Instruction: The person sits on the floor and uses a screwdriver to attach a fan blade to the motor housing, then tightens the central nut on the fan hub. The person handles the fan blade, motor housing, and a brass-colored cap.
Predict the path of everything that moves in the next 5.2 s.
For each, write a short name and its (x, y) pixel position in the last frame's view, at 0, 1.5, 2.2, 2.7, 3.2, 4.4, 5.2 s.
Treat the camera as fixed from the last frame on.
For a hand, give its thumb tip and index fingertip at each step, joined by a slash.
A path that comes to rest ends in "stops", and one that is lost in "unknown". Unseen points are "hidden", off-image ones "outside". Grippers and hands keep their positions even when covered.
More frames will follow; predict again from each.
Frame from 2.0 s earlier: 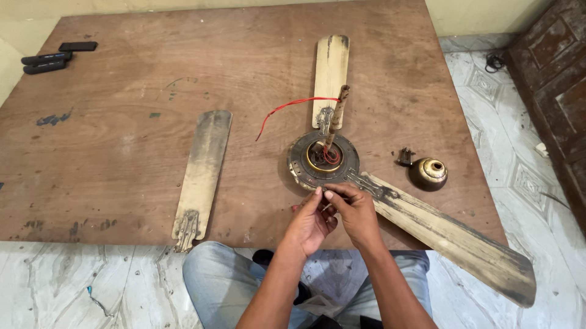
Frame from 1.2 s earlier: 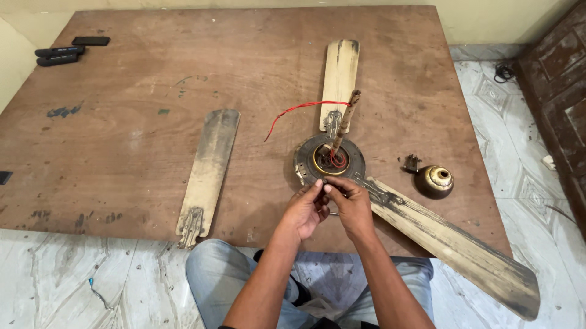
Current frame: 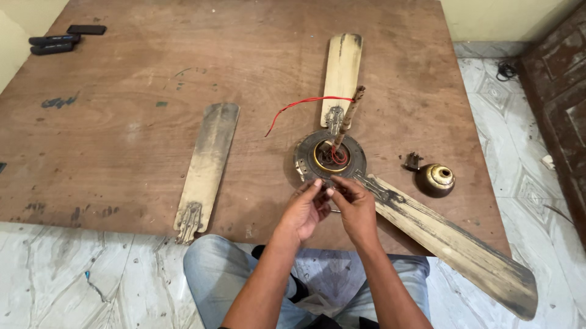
cream fan blade with a wide grey stained tip: (208, 171) (210, 164) (259, 168) (241, 179) (213, 188) (219, 189) (203, 193)
small metal screw: (326, 186) hidden (350, 218) (350, 218) hidden (339, 218) (312, 173)
left hand: (318, 181)/(322, 183) (195, 218)/(176, 224) (270, 210)/(273, 205) (271, 202)/(282, 202) (266, 186)/(268, 185) (263, 185)/(261, 184) (263, 188)/(263, 188)
right hand: (330, 192)/(332, 179) (350, 226)/(357, 214) (305, 222)/(302, 210) (309, 204)/(305, 197) (332, 207)/(337, 200) (345, 224)/(345, 218) (319, 177)/(319, 175)

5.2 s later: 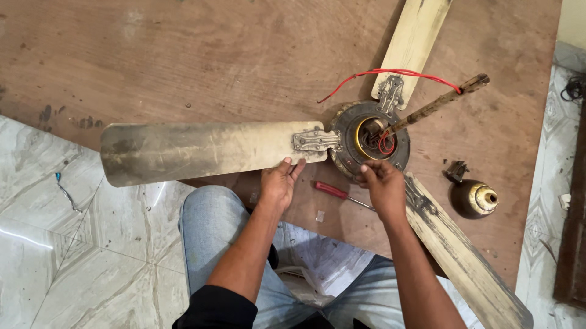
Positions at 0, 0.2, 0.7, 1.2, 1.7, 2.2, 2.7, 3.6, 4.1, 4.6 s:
cream fan blade with a wide grey stained tip: (218, 150) (217, 146) (219, 144) (217, 146) (224, 149) (240, 175) (253, 177) (250, 167) stops
small metal screw: (363, 165) (357, 156) (349, 147) (356, 142) (361, 183) (366, 220) stops
left hand: (289, 158)/(289, 158) (290, 158)/(291, 160) (291, 157)/(291, 162) (291, 158)/(290, 162) (291, 161)/(294, 158) (315, 204)/(316, 192) (330, 213)/(332, 202) (320, 203)/(322, 192) (322, 198)/(331, 186) (297, 178)/(322, 155)
right hand: (363, 167)/(363, 164) (359, 159)/(359, 152) (352, 150)/(355, 142) (355, 146)/(356, 139) (370, 209)/(373, 202) (366, 222)/(372, 214) (426, 209)/(412, 202) (404, 210)/(397, 195) (401, 210)/(400, 196) (406, 216)/(409, 207)

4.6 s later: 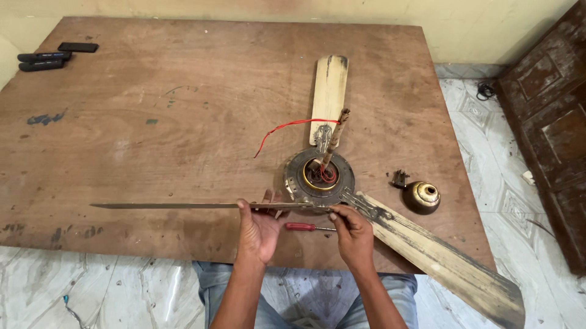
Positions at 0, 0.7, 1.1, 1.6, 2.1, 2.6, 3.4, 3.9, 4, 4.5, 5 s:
cream fan blade with a wide grey stained tip: (209, 207) (210, 191) (214, 192) (210, 192) (212, 189) (216, 187) (223, 182) (213, 195) (216, 197) (214, 204) (190, 225)
left hand: (240, 207)/(261, 191) (265, 211)/(265, 198) (268, 205)/(273, 195) (267, 203)/(271, 194) (269, 203)/(272, 196) (269, 198)/(272, 190) (273, 198)/(274, 191) (250, 202)/(263, 188) (263, 205)/(271, 195) (270, 215)/(271, 206) (253, 226)/(257, 219)
right hand: (333, 216)/(332, 209) (335, 214)/(331, 206) (335, 212)/(332, 205) (335, 205)/(331, 200) (337, 207)/(333, 205) (337, 201)/(333, 197) (338, 205)/(335, 196) (332, 213)/(331, 207) (333, 214)/(331, 207) (334, 219)/(328, 218) (328, 244)/(329, 238)

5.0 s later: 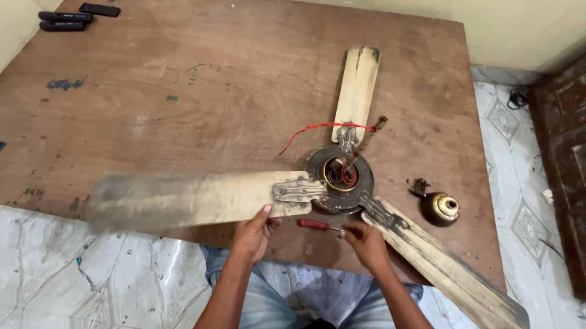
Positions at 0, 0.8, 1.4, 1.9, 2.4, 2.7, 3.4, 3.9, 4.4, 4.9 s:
cream fan blade with a wide grey stained tip: (205, 198) (208, 199) (206, 191) (209, 190) stops
small metal screw: (340, 234) (337, 238) (334, 205) (315, 178) (310, 175) stops
left hand: (268, 207)/(272, 200) (268, 199)/(267, 194) (271, 194)/(266, 187) stops
right hand: (341, 234)/(342, 228) (337, 240)/(336, 234) (333, 207)/(334, 202) (317, 179)/(319, 172) (311, 176)/(311, 172) stops

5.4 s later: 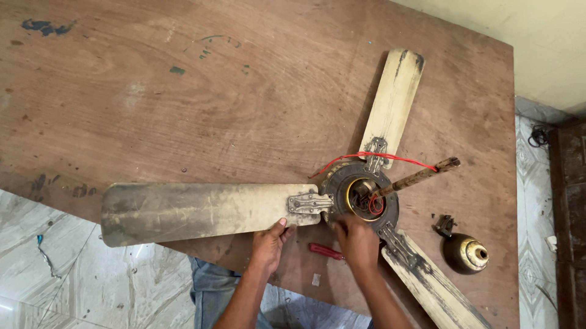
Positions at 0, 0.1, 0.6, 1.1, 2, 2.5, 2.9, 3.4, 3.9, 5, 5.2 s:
cream fan blade with a wide grey stained tip: (215, 210) (219, 209) (229, 210) (230, 206) (237, 214) stops
red-handled screwdriver: (329, 252) (329, 252) (334, 254) (350, 276) (344, 216) (362, 201) (362, 197) (376, 197) (396, 195) (405, 196) (405, 197)
left hand: (284, 220)/(283, 211) (284, 219)/(284, 211) (285, 218)/(283, 209) (270, 219)/(273, 216) (327, 211)/(326, 194) (341, 199)/(339, 181) (341, 196)/(340, 179) (353, 196)/(353, 176) (369, 193)/(372, 171) (376, 192)/(378, 179) (373, 192)/(379, 179)
right hand: (334, 226)/(338, 220) (329, 243)/(333, 232) (339, 259)/(341, 248) (344, 279)/(345, 264) (358, 218)/(391, 182) (352, 222)/(372, 189) (350, 218)/(374, 186) stops

